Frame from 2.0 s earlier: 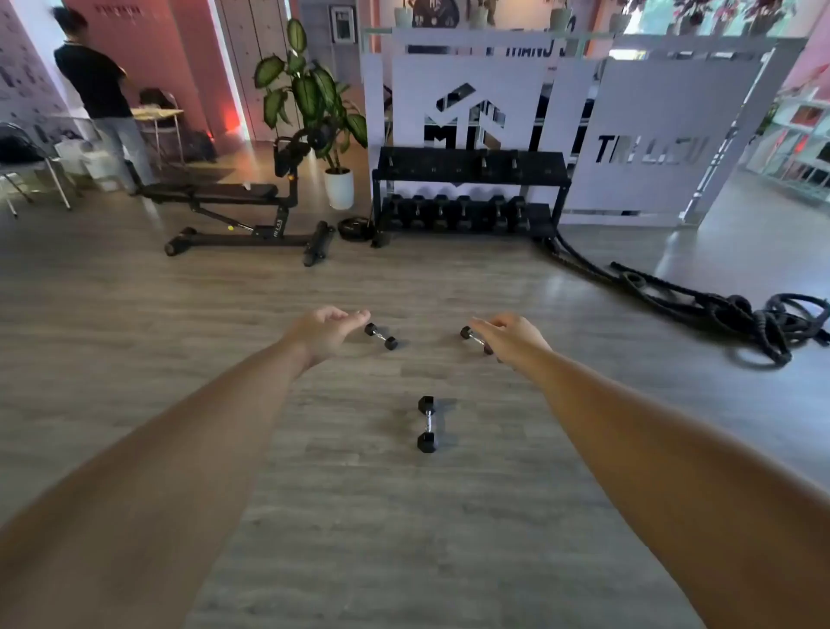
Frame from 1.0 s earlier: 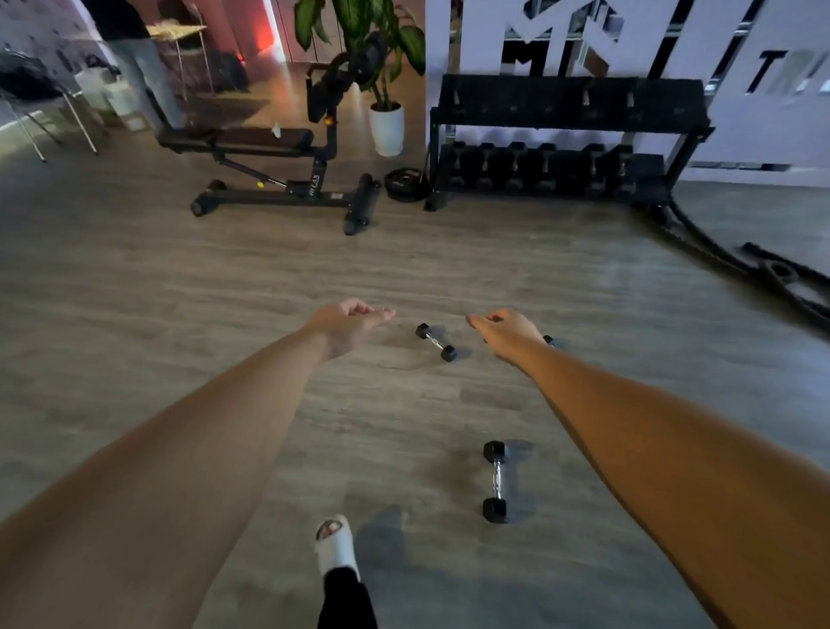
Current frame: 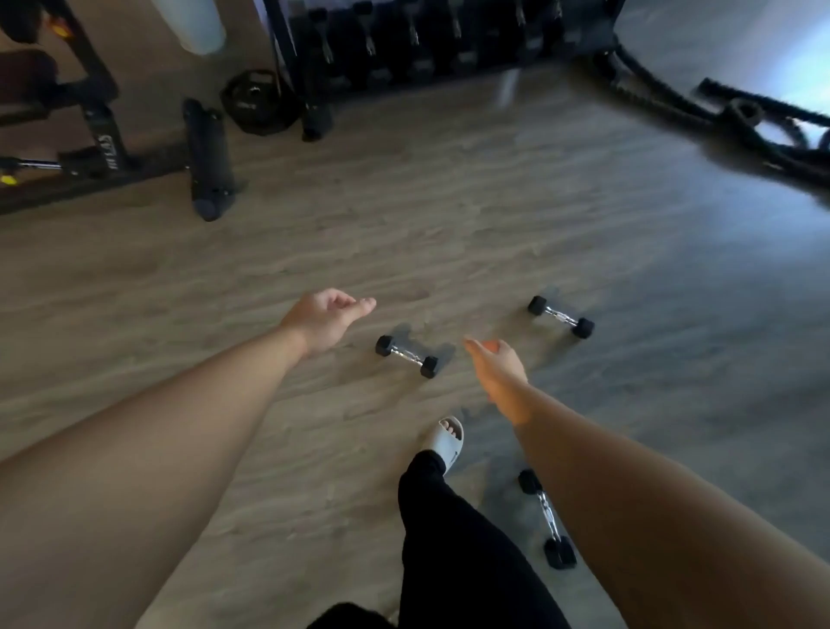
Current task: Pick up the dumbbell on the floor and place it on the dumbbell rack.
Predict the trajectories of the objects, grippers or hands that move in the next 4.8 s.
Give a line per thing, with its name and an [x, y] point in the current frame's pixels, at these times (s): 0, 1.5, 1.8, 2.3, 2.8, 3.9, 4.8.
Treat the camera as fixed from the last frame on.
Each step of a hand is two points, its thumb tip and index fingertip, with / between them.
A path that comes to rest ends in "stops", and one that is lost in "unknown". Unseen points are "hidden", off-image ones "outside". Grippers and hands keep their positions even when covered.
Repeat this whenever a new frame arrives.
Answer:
small black hex dumbbell: [407, 355] [397, 322] [376, 244] [328, 78] outside outside outside
left hand: [379, 296]/[361, 314] [385, 304]/[377, 300] [359, 222]/[351, 216] [312, 21]/[311, 10] outside outside outside
right hand: [463, 335]/[471, 355] [419, 321]/[425, 328] [399, 242]/[411, 255] [349, 84]/[360, 109] outside outside outside

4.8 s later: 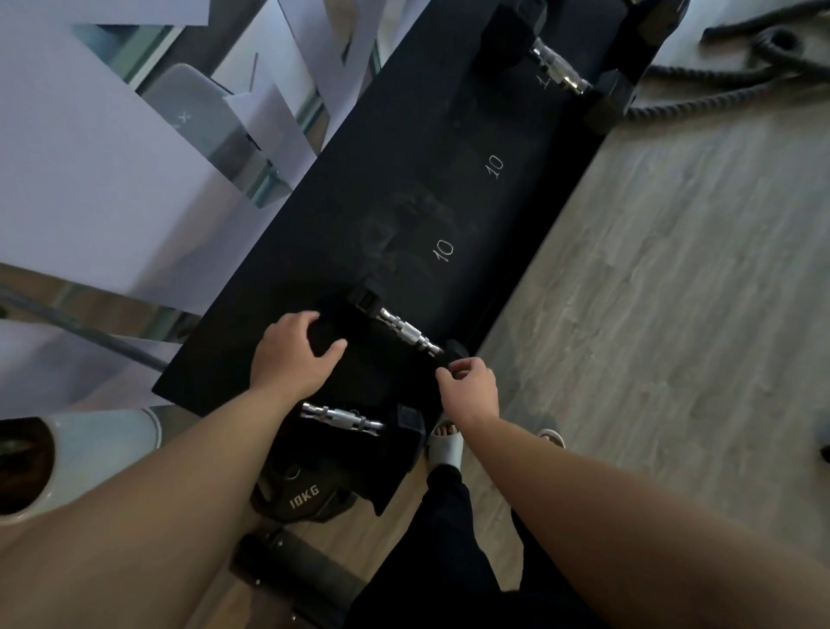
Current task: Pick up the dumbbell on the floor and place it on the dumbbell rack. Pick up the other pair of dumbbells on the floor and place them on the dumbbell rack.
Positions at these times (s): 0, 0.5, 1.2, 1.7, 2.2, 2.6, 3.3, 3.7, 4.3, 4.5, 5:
medium black hex dumbbell: [341, 419] [344, 419] [344, 420] [371, 320] [482, 162] [521, 142] [534, 148] [534, 148] [534, 148] hidden hidden
left hand: [345, 340]/[318, 314] [319, 405]/[292, 365] [310, 411]/[287, 369] [339, 293]/[294, 234] [463, 134]/[441, 79] [496, 119]/[488, 75] [509, 89]/[496, 90] [633, 107]/[604, 123] outside outside outside
right hand: [440, 368]/[450, 365] [374, 410]/[415, 398] [372, 427]/[408, 404] [406, 328]/[443, 314] [509, 188]/[538, 193] [547, 169]/[572, 167] [595, 116]/[603, 129] [791, 136]/[761, 171] outside outside outside

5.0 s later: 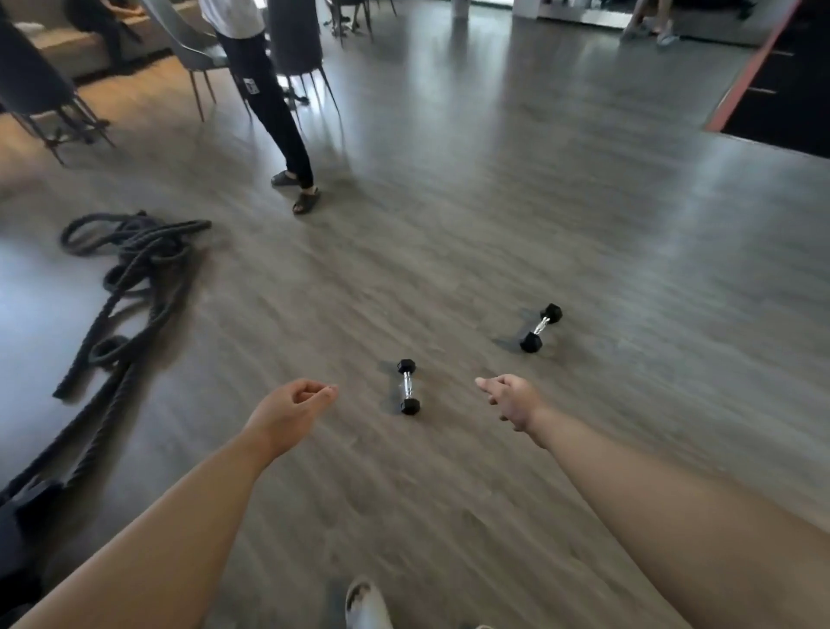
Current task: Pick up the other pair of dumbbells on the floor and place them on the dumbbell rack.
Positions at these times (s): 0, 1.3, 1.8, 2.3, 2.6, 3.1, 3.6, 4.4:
medium black hex dumbbell: [541, 327] [541, 327] [541, 327] [541, 327] [540, 326] [542, 324] [510, 289] [381, 405]
left hand: [339, 387]/[333, 397] [570, 231]/[558, 252] [528, 250]/[525, 268] [526, 304]/[522, 321] [527, 320]/[518, 340] [529, 324]/[517, 334] [504, 292]/[477, 319] [370, 432]/[346, 494]
right hand: [475, 378]/[487, 394] [604, 215]/[609, 227] [566, 239]/[572, 249] [545, 291]/[548, 293] [538, 308]/[542, 308] [546, 309]/[549, 307] [508, 266]/[507, 265] [374, 370]/[366, 379]

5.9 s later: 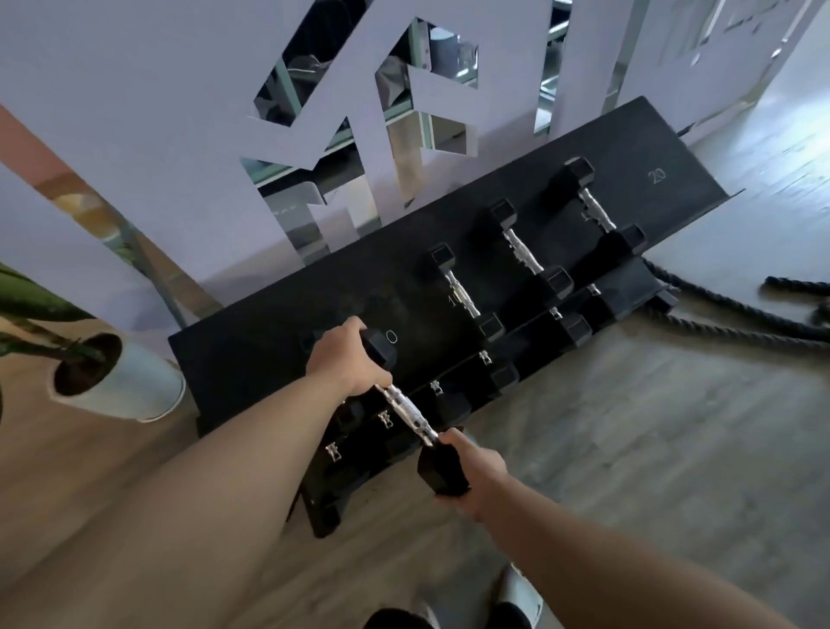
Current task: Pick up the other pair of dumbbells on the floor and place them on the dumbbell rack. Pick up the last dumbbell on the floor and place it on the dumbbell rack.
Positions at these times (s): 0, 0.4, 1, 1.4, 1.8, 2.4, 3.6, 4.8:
medium black hex dumbbell: [409, 411] [382, 349] [389, 340] stops
left hand: [389, 376]/[367, 329] [369, 316]/[358, 280] [374, 306]/[368, 282] [373, 294]/[374, 278] [434, 283]/[434, 284] [585, 432]/[572, 430] outside outside
right hand: [428, 433]/[446, 451] [397, 364]/[406, 382] [408, 355]/[430, 368] [418, 350]/[431, 354] [494, 328]/[491, 340] [770, 556]/[746, 566] outside outside

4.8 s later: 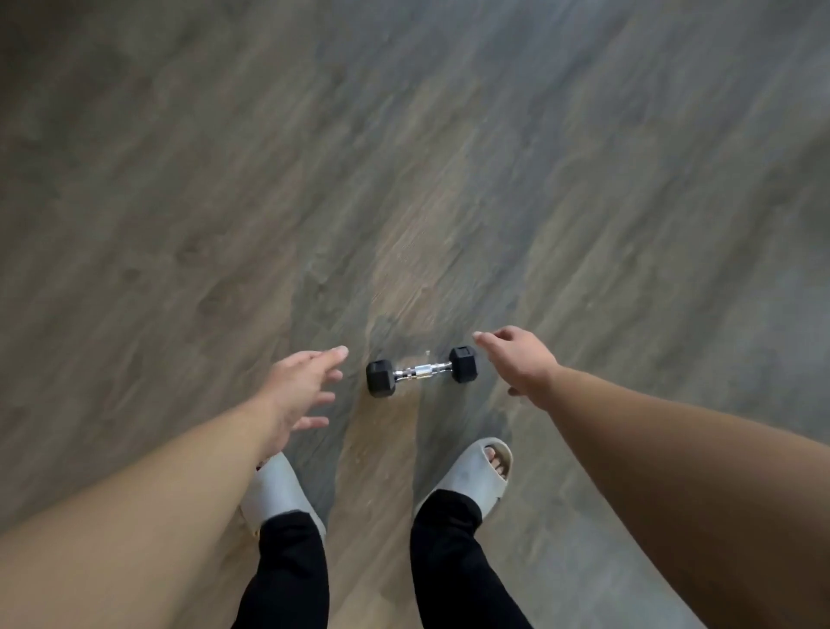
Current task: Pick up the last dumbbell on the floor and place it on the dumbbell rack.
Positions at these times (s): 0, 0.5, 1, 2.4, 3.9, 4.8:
small black hex dumbbell: [423, 371] [425, 371] [378, 380] hidden hidden hidden
left hand: [347, 350]/[342, 361] [400, 362]/[378, 361] [335, 372]/[308, 366] unknown
right hand: [473, 331]/[482, 345] [443, 347]/[461, 343] [406, 358]/[425, 349] unknown

